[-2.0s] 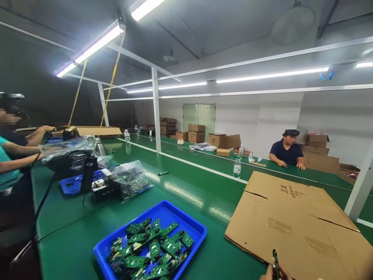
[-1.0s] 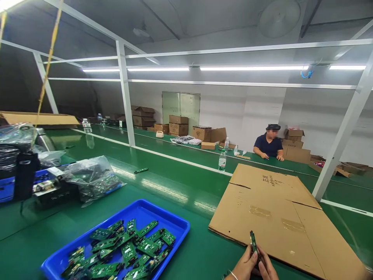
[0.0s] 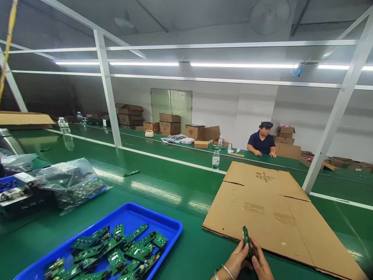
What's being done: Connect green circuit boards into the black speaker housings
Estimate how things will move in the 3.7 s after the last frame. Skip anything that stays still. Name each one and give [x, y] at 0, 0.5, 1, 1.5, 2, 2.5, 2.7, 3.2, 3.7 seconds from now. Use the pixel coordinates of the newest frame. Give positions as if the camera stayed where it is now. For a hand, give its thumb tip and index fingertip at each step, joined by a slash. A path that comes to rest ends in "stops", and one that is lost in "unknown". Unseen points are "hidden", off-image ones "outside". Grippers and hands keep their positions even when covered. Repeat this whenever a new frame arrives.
narrow green circuit board: [247, 240] [247, 239] [246, 240] [246, 240] [246, 241] [246, 242] [247, 242] [239, 230] [163, 223]
left hand: [246, 245]/[252, 237] [248, 249]/[254, 242] [249, 249]/[254, 242] [248, 249]/[254, 242] [249, 249]/[254, 243] [249, 250]/[254, 241] [249, 250]/[254, 242] [244, 235]/[243, 238] [170, 222]/[166, 237]
right hand: [254, 256]/[247, 237] [254, 256]/[247, 239] [252, 260]/[244, 242] [253, 257]/[246, 240] [252, 259]/[246, 240] [253, 258]/[247, 240] [253, 258]/[247, 242] [255, 252]/[250, 238] [254, 250]/[246, 266]

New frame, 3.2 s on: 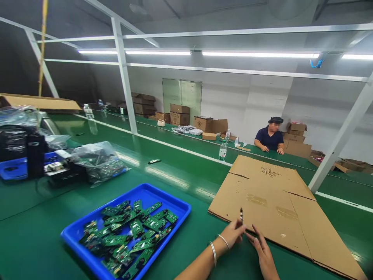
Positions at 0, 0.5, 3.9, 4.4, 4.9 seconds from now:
narrow green circuit board: [241, 218] [173, 203] hidden hidden hidden
left hand: [246, 223]/[245, 226] [180, 203]/[176, 215] unknown
right hand: [255, 239]/[251, 226] [254, 237]/[246, 250] [246, 269]/[246, 268] [244, 259]/[244, 258] [245, 254]/[243, 255]

